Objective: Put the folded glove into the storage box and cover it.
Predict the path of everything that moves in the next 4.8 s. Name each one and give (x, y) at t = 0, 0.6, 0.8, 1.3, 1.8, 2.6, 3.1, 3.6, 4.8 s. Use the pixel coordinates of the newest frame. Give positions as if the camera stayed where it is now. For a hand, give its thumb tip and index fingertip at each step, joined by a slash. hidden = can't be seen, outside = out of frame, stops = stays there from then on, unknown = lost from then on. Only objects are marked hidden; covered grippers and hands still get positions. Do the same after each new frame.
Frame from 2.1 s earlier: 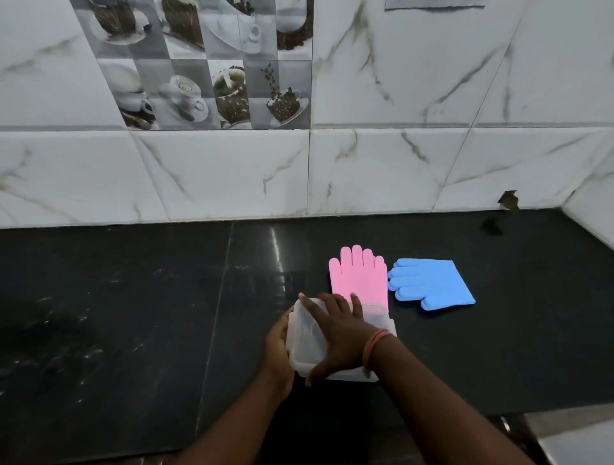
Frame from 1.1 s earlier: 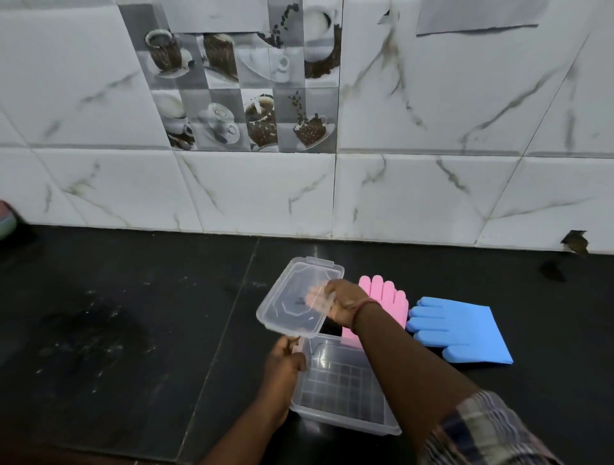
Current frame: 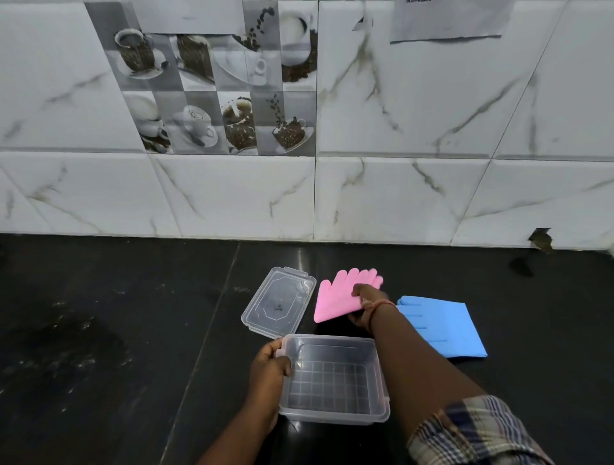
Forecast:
clear plastic storage box: (334, 380) (346, 355) stops
pink rubber glove: (345, 292) (304, 272) (309, 306) (323, 320) (323, 330) (325, 346) (336, 346) (336, 353) (360, 348)
left hand: (290, 376)/(297, 349) (287, 267)/(323, 290) (278, 286)/(312, 289) (289, 296)/(322, 298) (305, 305)/(330, 311) (303, 336)/(305, 325) (313, 336)/(328, 328) (326, 343)/(327, 330) (332, 346)/(335, 323)
right hand: (353, 294)/(357, 290) (331, 297)/(321, 275) (328, 348)/(307, 322) (346, 327)/(354, 316) (356, 325)/(356, 323) (348, 334)/(352, 328) (346, 334)/(354, 334) (340, 345)/(339, 329) (373, 313)/(371, 319)

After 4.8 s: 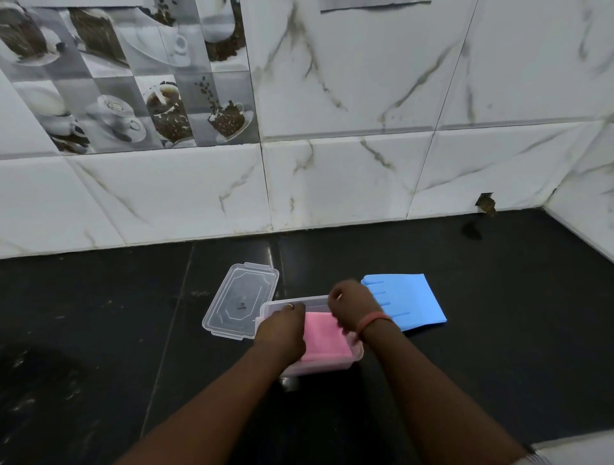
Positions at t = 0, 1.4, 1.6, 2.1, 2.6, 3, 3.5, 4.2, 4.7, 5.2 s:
clear plastic lid: (241, 300) (241, 300) (241, 300) (241, 300) (241, 300) (241, 300) (241, 300) (241, 300) (239, 299) (245, 281)
pink rubber glove: (322, 337) (313, 364) stops
blue rubber glove: (405, 300) (312, 293) (307, 303) (306, 324) (305, 333) (308, 342) (311, 338) (314, 330) stops
left hand: (299, 338)/(300, 313) (294, 277)/(312, 277) (285, 288)/(305, 290) (284, 313)/(268, 300) (285, 311)/(274, 303) (291, 318)/(280, 322) (303, 346)/(294, 317) (308, 344)/(294, 311) (245, 320)/(252, 307) (237, 319)/(239, 309)
right hand: (335, 299)/(334, 304) (323, 274)/(356, 260) (327, 288)/(321, 289) (319, 318)/(342, 303) (328, 300)/(344, 305) (340, 317)/(339, 311) (313, 334)/(307, 327) (310, 342)/(306, 311) (326, 287)/(324, 292) (332, 282)/(329, 285)

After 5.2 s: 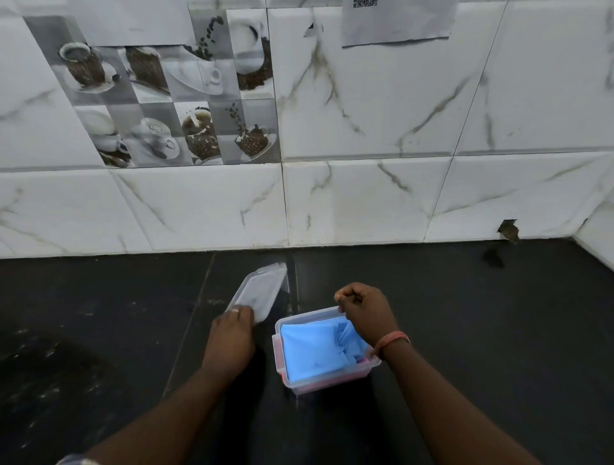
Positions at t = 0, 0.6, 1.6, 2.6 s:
clear plastic lid: (257, 292) (313, 315) (326, 326) (341, 244)
clear plastic storage box: (324, 354) (324, 354) (331, 332) (349, 243)
pink rubber glove: (328, 382) (328, 382) hidden (347, 263)
blue rubber glove: (320, 348) (320, 348) (324, 334) (339, 250)
left hand: (248, 330)/(251, 320) (259, 300)/(266, 309) (277, 319)/(278, 324) (307, 253)/(304, 251)
right hand: (342, 300)/(338, 302) (353, 290)/(351, 306) (362, 306)/(360, 310) (367, 246)/(364, 248)

